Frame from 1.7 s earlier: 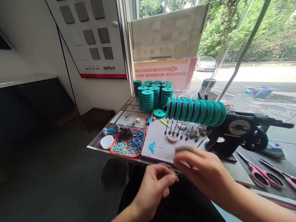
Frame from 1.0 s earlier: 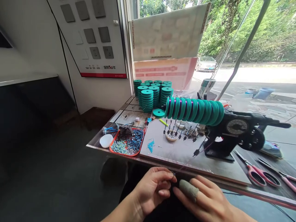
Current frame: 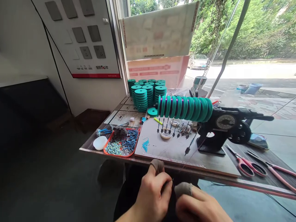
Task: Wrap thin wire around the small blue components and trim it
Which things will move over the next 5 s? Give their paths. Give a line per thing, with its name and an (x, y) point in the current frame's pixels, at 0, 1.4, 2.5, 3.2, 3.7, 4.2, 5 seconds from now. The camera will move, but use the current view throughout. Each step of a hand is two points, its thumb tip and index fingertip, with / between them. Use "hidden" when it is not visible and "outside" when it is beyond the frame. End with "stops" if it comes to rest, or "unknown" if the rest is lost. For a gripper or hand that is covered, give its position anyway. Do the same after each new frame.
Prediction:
small blue component on thin wire: (173, 182) hidden hidden (166, 172) (166, 173) (167, 175) (168, 177)
left hand: (168, 184)/(175, 186) (162, 176)/(164, 171) (160, 174)/(164, 172) (165, 172)/(167, 178) (159, 174)/(167, 173) (166, 179)/(161, 174) (160, 177)/(165, 171)
right hand: (176, 206)/(184, 220) (149, 158)/(151, 161) (143, 155)/(145, 158) (175, 186)/(173, 192) (152, 158)/(154, 163) (178, 194)/(164, 191) (156, 164)/(157, 168)

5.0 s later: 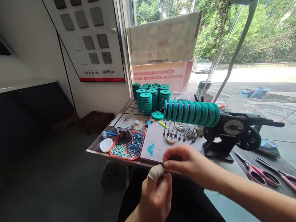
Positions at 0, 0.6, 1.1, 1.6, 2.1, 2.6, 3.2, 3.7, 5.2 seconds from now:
small blue component on thin wire: (176, 181) (176, 182) (181, 189) (183, 189) (181, 187) (181, 187) (181, 186) (182, 186) hidden
left hand: (167, 180)/(172, 175) (176, 183)/(173, 181) (183, 188)/(180, 192) (179, 192)/(183, 196) (181, 189)/(182, 193) (181, 186)/(182, 192) (179, 188)/(183, 192) (183, 187)/(182, 193) (166, 178)/(174, 176)
right hand: (164, 167)/(165, 171) (196, 199)/(179, 195) (180, 195)/(181, 199) unknown

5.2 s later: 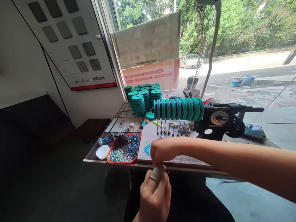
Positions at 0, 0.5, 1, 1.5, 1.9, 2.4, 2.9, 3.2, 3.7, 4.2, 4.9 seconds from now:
small blue component on thin wire: hidden (175, 181) (178, 185) (182, 187) (187, 191) (188, 192) (191, 195) (191, 195) (187, 193) (186, 192) (182, 192)
left hand: (163, 177)/(170, 174) (174, 183)/(169, 179) (178, 187)/(175, 187) (184, 191)/(184, 197) (186, 195)/(187, 195) (189, 193)/(188, 198) (194, 200)/(193, 200) (196, 200)/(192, 198) (194, 197)/(190, 197) (188, 198)/(188, 196) (176, 203)/(181, 191)
right hand: (147, 165)/(150, 162) (197, 199)/(180, 196) (181, 192)/(181, 196) (187, 197)/(188, 202) (200, 195)/(189, 186) (201, 194)/(189, 187) (207, 200)/(192, 192) (207, 201)/(191, 192) (200, 198)/(187, 195) (191, 188)/(189, 192) (182, 189)/(183, 196)

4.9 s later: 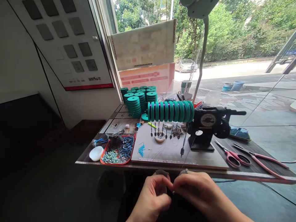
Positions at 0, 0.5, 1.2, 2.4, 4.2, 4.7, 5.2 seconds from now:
small blue component on thin wire: (173, 192) (173, 190) (174, 187) (180, 187) (149, 172) (150, 174) (165, 180)
left hand: (168, 203)/(173, 191) (178, 194)/(172, 189) (176, 193)/(172, 190) (180, 183)/(176, 188) (151, 170)/(147, 176) (155, 169)/(148, 177) (167, 177)/(170, 178)
right hand: (173, 188)/(174, 196) (171, 188)/(172, 195) (174, 195)/(171, 201) (187, 184)/(185, 192) unknown

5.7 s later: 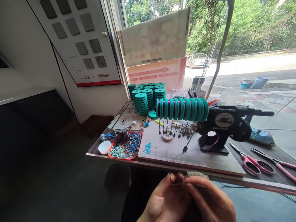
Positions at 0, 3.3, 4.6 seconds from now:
pink-handled long-nose pliers: (275, 162) hidden (287, 165)
left hand: (172, 175)/(174, 177) (190, 204)/(179, 213) (178, 171)/(170, 179)

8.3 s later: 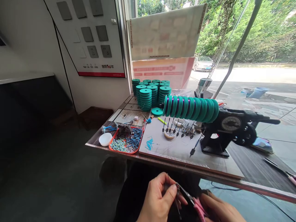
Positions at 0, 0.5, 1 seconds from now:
small blue component on thin wire: (177, 184) (176, 180) (181, 179)
left hand: (179, 183)/(176, 190) (179, 183)/(175, 185) (185, 189)/(180, 183)

